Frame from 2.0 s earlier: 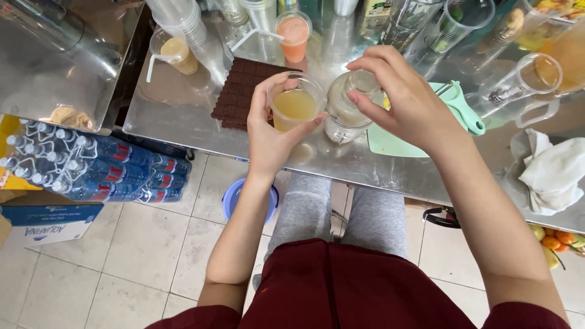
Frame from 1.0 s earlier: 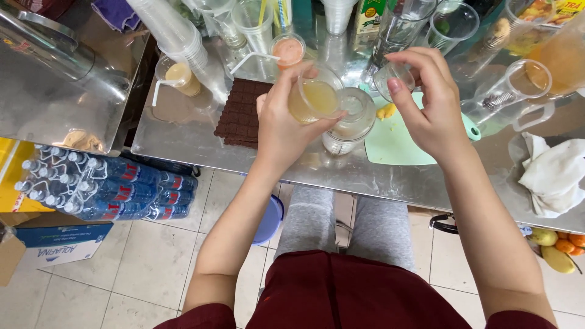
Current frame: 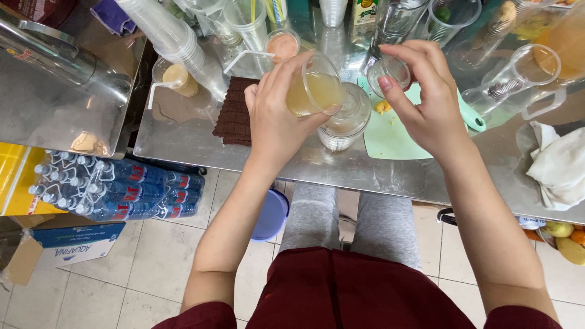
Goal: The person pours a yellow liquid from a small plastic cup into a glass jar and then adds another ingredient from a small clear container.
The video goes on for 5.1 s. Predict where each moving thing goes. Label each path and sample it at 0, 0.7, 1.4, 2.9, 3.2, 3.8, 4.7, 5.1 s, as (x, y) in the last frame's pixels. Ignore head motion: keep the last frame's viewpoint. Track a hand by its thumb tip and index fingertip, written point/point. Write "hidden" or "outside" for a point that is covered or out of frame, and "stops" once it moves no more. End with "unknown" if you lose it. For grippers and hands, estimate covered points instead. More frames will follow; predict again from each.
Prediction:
clear plastic cup for yellow juice: (314, 87) (310, 84) (311, 81) (284, 119) (285, 116) (308, 90) (314, 82) (308, 85)
small clear shaker cap: (388, 76) (388, 77) (389, 77) (345, 98) (345, 97) (378, 75) (383, 75) (369, 78)
left hand: (337, 108)/(311, 58) (329, 108)/(309, 53) (333, 105)/(311, 48) (308, 131)/(276, 93) (310, 129)/(277, 89) (337, 110)/(308, 59) (329, 111)/(316, 50) (336, 103)/(303, 53)
right hand: (384, 78)/(383, 51) (382, 78)/(382, 54) (384, 78)/(384, 54) (348, 111)/(329, 86) (346, 110)/(330, 85) (377, 90)/(364, 55) (382, 91)/(370, 56) (366, 97)/(355, 59)

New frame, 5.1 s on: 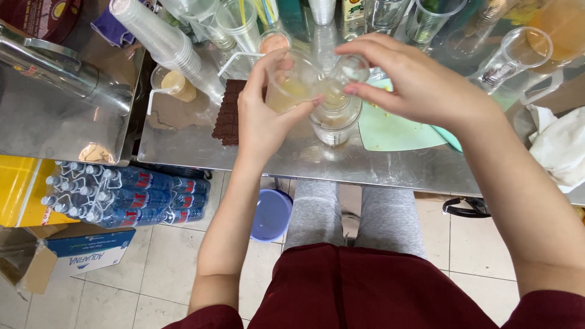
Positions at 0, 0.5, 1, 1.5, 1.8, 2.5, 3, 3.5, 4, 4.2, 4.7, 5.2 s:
clear plastic cup for yellow juice: (292, 82) (278, 104) (280, 102) (294, 87) (296, 83) (299, 76) (299, 74) (296, 77) (270, 99) (271, 101) (273, 100) (290, 82)
small clear shaker cap: (350, 72) (333, 94) (333, 91) (352, 66) (356, 68) (359, 68) (360, 67) (353, 75) (335, 92) (334, 93) (332, 89) (350, 68)
left hand: (321, 98)/(285, 52) (303, 115)/(267, 81) (307, 113)/(271, 76) (322, 105)/(289, 59) (320, 103)/(295, 53) (315, 104)/(297, 42) (314, 102)/(298, 38) (320, 95)/(289, 43) (294, 107)/(259, 71) (295, 109)/(261, 72) (298, 110)/(265, 72) (317, 102)/(285, 54)
right hand: (348, 91)/(336, 55) (335, 104)/(316, 82) (333, 105)/(316, 81) (350, 80)/(336, 48) (355, 82)/(342, 50) (358, 82)/(346, 50) (358, 82)/(345, 49) (352, 90)/(337, 57) (339, 106)/(317, 87) (339, 107)/(320, 87) (339, 104)/(317, 87) (349, 87)/(335, 55)

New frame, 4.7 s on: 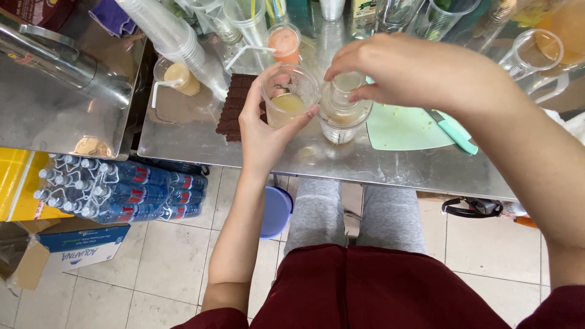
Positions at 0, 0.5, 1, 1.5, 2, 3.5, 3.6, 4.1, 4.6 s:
clear plastic cup for yellow juice: (290, 96) (306, 79) (314, 73) (315, 70) (302, 74) (301, 87) (305, 80) (317, 72) (319, 67)
small clear shaker cap: (348, 87) (372, 65) (392, 57) (391, 59) (357, 74) (362, 68) (365, 64) (387, 60) (387, 62)
left hand: (315, 107)/(281, 67) (333, 100)/(304, 49) (325, 103)/(319, 41) (325, 100)/(321, 37) (328, 90)/(296, 40) (327, 103)/(295, 52) (331, 101)/(303, 49) (324, 103)/(324, 41) (320, 98)/(328, 35)
right hand: (356, 102)/(332, 84) (370, 85)/(356, 51) (388, 76)/(383, 43) (388, 77)/(381, 45) (357, 95)/(341, 63) (358, 90)/(346, 58) (362, 84)/(349, 50) (383, 82)/(371, 45) (382, 85)/(370, 48)

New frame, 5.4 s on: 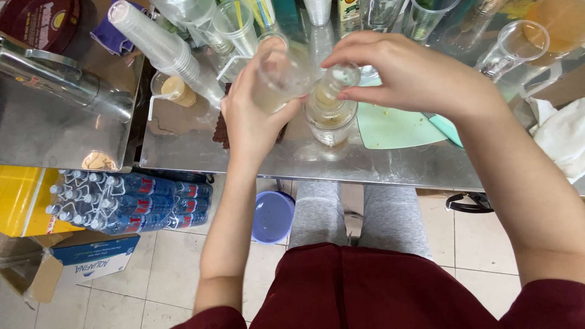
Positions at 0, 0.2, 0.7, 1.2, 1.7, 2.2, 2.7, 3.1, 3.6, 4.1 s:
clear plastic cup for yellow juice: (282, 78) (270, 107) (263, 112) (274, 100) (299, 77) (306, 69) (310, 68) (317, 66) (312, 63) (216, 136)
small clear shaker cap: (340, 80) (331, 91) (329, 92) (327, 79) (352, 59) (363, 61) (364, 62) (364, 63) (360, 68) (324, 95)
left hand: (304, 97)/(272, 51) (291, 112)/(257, 79) (285, 121)/(250, 87) (301, 114)/(267, 73) (310, 101)/(303, 47) (292, 96)/(315, 41) (292, 91)/(320, 38) (283, 75)/(337, 40) (310, 92)/(312, 34) (237, 136)/(202, 119)
right hand: (338, 98)/(322, 68) (331, 104)/(314, 78) (327, 103)/(311, 80) (325, 96)/(309, 68) (350, 76)/(337, 38) (361, 77)/(348, 40) (361, 79)/(348, 42) (360, 80)/(347, 43) (357, 85)/(344, 50) (325, 104)/(310, 80)

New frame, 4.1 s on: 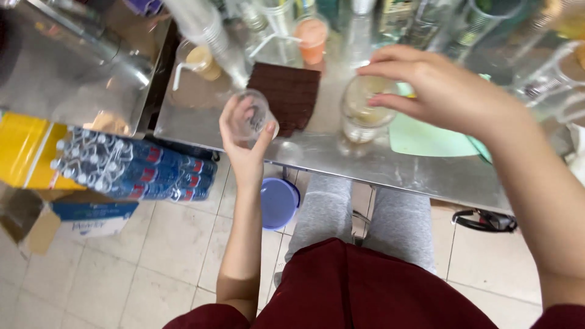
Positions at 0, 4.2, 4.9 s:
clear plastic cup for yellow juice: (249, 118) (195, 100) (195, 100)
left hand: (271, 122)/(236, 98) (286, 107)/(263, 94) (178, 139)/(166, 136)

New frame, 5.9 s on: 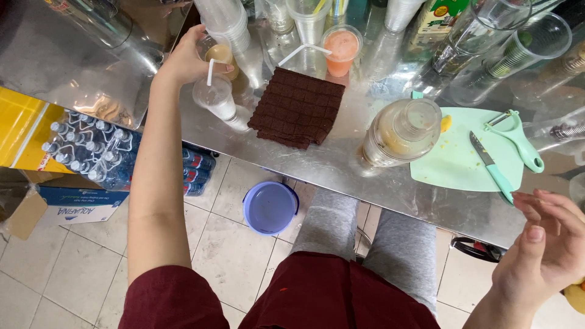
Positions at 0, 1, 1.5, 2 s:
plastic cup of tan juice with white straw: (218, 58) (221, 56) (217, 26) (324, 53)
left hand: (232, 71)/(202, 26) (236, 65)/(210, 28) (230, 22)/outside (356, 60)/outside
right hand: (534, 225)/(544, 205) (529, 225)/(536, 204) (548, 198)/(558, 168) (392, 143)/(418, 71)

